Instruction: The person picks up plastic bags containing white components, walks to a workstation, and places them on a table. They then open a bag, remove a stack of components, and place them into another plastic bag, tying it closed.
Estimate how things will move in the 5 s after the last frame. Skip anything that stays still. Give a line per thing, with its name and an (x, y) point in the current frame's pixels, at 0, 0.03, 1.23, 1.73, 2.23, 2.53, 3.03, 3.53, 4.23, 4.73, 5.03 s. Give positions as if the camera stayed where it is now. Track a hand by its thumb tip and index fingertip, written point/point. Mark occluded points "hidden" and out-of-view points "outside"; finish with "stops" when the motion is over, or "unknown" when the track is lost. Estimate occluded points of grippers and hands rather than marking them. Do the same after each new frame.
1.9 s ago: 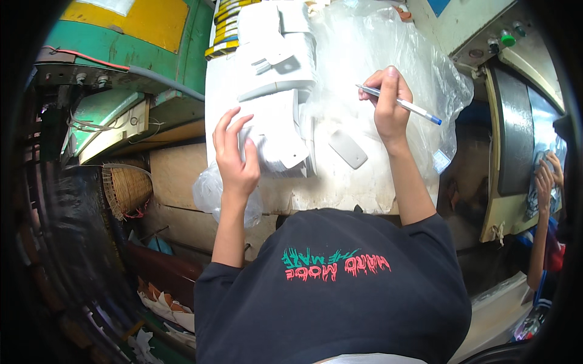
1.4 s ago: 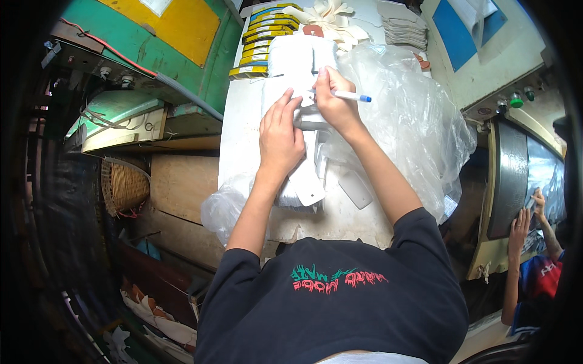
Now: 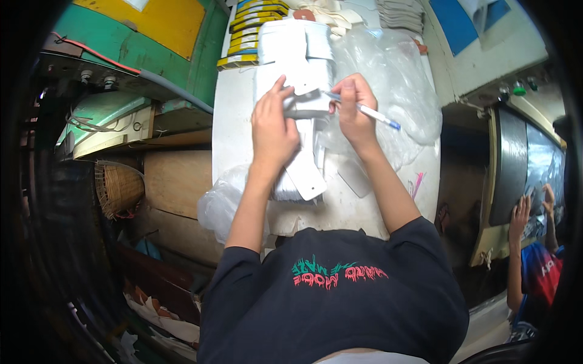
white pen with blue cap: (364, 109) (373, 119) (340, 203) stops
small labelled plastic bag of white parts: (226, 205) (226, 205) (239, 221) (224, 234) (198, 227) (199, 222) (220, 229) (235, 222) (225, 237) (236, 216) (231, 216)
left hand: (284, 119)/(293, 92) (282, 120)/(292, 93) (219, 216)/(202, 202) (179, 224)/(174, 212) (166, 227)/(157, 215) (146, 187)/(152, 182) (206, 222)/(214, 210) (227, 219)/(222, 198) (204, 225)/(212, 206) (214, 200)/(220, 193) (190, 175)/(195, 184)
right hand: (341, 80)/(333, 90) (348, 89)/(341, 95) (272, 243)/(279, 225) (269, 234)/(263, 222) (235, 220)/(241, 217) (244, 218)/(219, 209) (222, 231)/(218, 219) (214, 227)/(218, 219) (221, 241)/(214, 239) (213, 217)/(213, 213) (205, 222)/(208, 218)

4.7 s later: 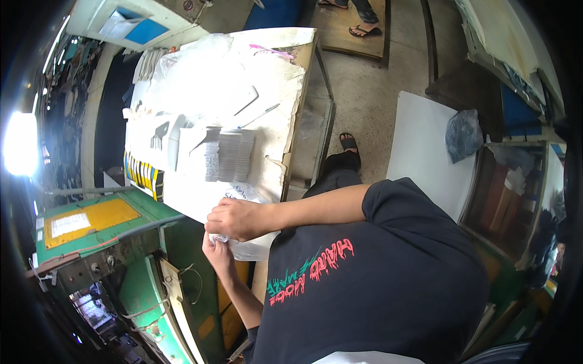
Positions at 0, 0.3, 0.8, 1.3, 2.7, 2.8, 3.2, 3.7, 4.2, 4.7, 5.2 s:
small labelled plastic bag of white parts: (244, 218) (237, 220) (236, 228) (245, 218) (231, 222) (218, 232) (219, 222) (222, 213) stops
crumpled clear plastic bag: hidden hidden hidden hidden hidden hidden (298, 121) (298, 121) (298, 121) (319, 125) (312, 123)
left hand: (218, 230)/(216, 222) (185, 236)/(193, 235) (192, 245)/(208, 245) (217, 229)/(227, 222) (185, 233)/(191, 231) (164, 241)/(170, 236) (186, 209)/(177, 208) (325, 161)/(325, 152) (309, 148)/(304, 148) (296, 127)/(301, 130) (215, 179)/(206, 154)
right hand: (226, 235)/(215, 229) (216, 240)/(211, 234) (229, 237)/(227, 234) (235, 237)/(228, 232) (239, 233)/(240, 227) (251, 215)/(255, 211) (370, 157)/(371, 158) (370, 174)/(373, 161) (368, 145)/(370, 130) (370, 143)/(376, 135) (366, 104)/(347, 79)

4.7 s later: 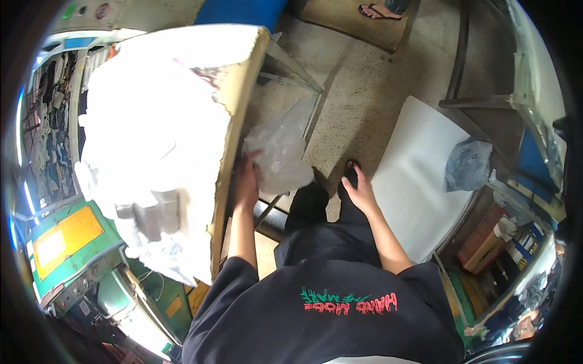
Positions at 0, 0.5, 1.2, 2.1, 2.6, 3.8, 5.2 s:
white pen with blue cap: (179, 171) (179, 171) (179, 171) (179, 171) (179, 171) (179, 171) (138, 106)
crumpled clear plastic bag: (281, 150) (207, 256) (86, 299) (118, 224) (111, 237) stops
large clear plastic bag: (121, 102) (121, 102) (121, 102) (121, 102) (63, 131) outside (222, 320)
flat light grey phone: (163, 144) (163, 144) (163, 144) (163, 144) (163, 144) (151, 130) (152, 126)
pink pen: (192, 69) (192, 69) (192, 69) (192, 69) (192, 69) (192, 69) (140, 109)
left hand: (247, 154)/(256, 154) (126, 301)/(114, 267) unknown
right hand: (344, 181)/(357, 166) (309, 218)/(281, 172) unknown

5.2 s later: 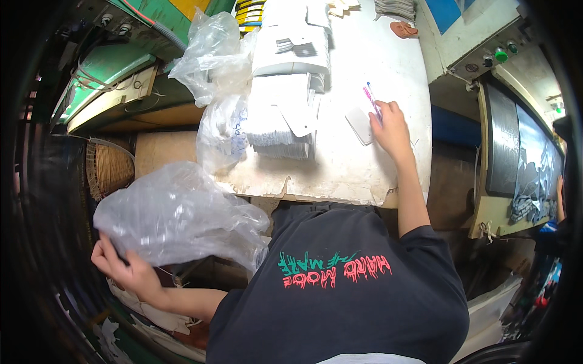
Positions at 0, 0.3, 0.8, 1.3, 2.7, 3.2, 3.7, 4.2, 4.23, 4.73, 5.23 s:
large clear plastic bag: (182, 218) (192, 207) (225, 181) (225, 181) (225, 181) (225, 181) (210, 154) (179, 123) (192, 125) (255, 135) (274, 160)
banded stack of white components with tag: (281, 109) (281, 109) (281, 107) (332, 175) (329, 209) stops
banded stack of white components: (282, 148) (282, 148) (282, 148) (282, 148) (276, 149) (292, 196) (282, 209) (211, 238) (212, 240) (215, 182) (225, 178)
left hand: (124, 245)/(100, 224) (135, 217)/(136, 191) (254, 125)/(261, 114) (304, 203)/(308, 170) (267, 161)/(272, 144) (210, 225)/(226, 231) (132, 152)/(146, 129) (186, 211)/(199, 183) (201, 232)/(221, 210) (240, 263)/(282, 254) (301, 296)/(348, 300)
right hand: (371, 115)/(378, 103) (329, 116)/(328, 109) (305, 100)/(316, 94) (356, 183)/(366, 163) (308, 144)/(319, 129) (325, 183)/(301, 160) (324, 203)/(279, 164) (232, 198)/(222, 186) (234, 197)/(224, 184) (252, 187)/(239, 171) (242, 171)/(241, 160)

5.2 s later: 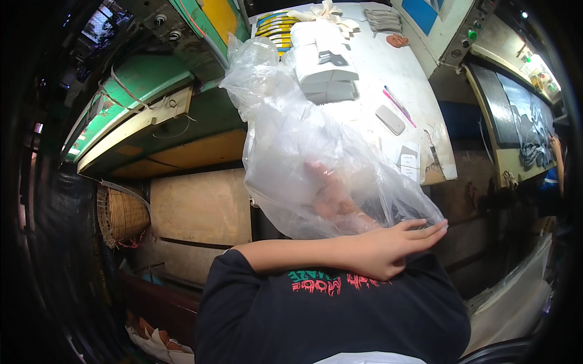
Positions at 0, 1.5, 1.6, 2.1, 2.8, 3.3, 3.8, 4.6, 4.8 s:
large clear plastic bag: (319, 168) (317, 189) (305, 187) (317, 195) (294, 190) (292, 189) (298, 189) (306, 197) (305, 197)
banded stack of white components: (296, 168) (286, 176) (280, 172) (282, 174) stops
banded stack of white components: (337, 130) (337, 130) (337, 130) (337, 130) (337, 130) (330, 132) (338, 139) (359, 141) (359, 139)
left hand: (399, 259)/(448, 230) (310, 220)/(307, 196) (314, 227)/(323, 209) (251, 218)/(257, 214) (254, 192)/(255, 156) (248, 200)/(242, 163) (239, 199)/(246, 169) (326, 165)/(319, 156) (326, 166)/(324, 160)
right hand: (309, 163)/(301, 158) (284, 194)/(284, 173) (287, 200)/(281, 180) (413, 245)/(335, 231) (313, 142)/(338, 109) (323, 151)/(336, 108) (330, 158)/(351, 116) (339, 154)/(343, 126) (339, 155)/(341, 124)

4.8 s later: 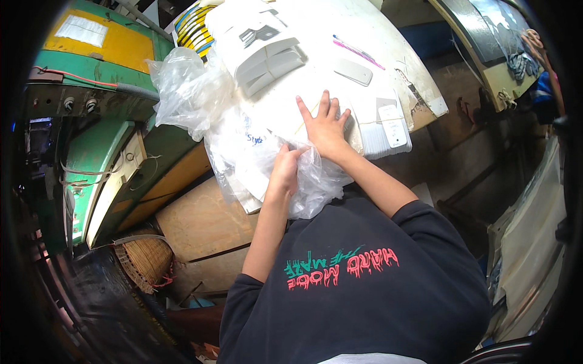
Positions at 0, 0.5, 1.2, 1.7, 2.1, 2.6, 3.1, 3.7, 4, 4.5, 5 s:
large clear plastic bag: (296, 179) (296, 172) (255, 185) (275, 239) (242, 223) (257, 247) (241, 211) (243, 223) (243, 215) (235, 209) (238, 215)
banded stack of white components with tag: (383, 126) (383, 126) (383, 126) (383, 126) (383, 126) (383, 126) (383, 126) (383, 126) (380, 122) (392, 127) (358, 188)
banded stack of white components: (319, 121) (305, 113) (369, 131) (306, 207) (283, 239) (288, 181) (285, 195) (254, 213) stops
left hand: (301, 151)/(297, 141) (298, 169)/(287, 138) (227, 216)/(210, 166) (255, 272)/(245, 193) (227, 268)/(210, 175) (267, 283)/(204, 229) (243, 247)/(171, 197) (194, 278)/(133, 220) (203, 274)/(134, 214) (196, 245)/(134, 210) (232, 261)/(189, 178)
right hand: (311, 129)/(299, 98) (305, 138)/(309, 89) (429, 116)/(378, 86) (399, 158)/(339, 146) (364, 176)/(307, 178) (331, 142)/(290, 145) (299, 184)/(283, 154) (360, 204)/(357, 199) (358, 122)/(397, 94) (385, 120)/(395, 97) (388, 163)/(318, 144)

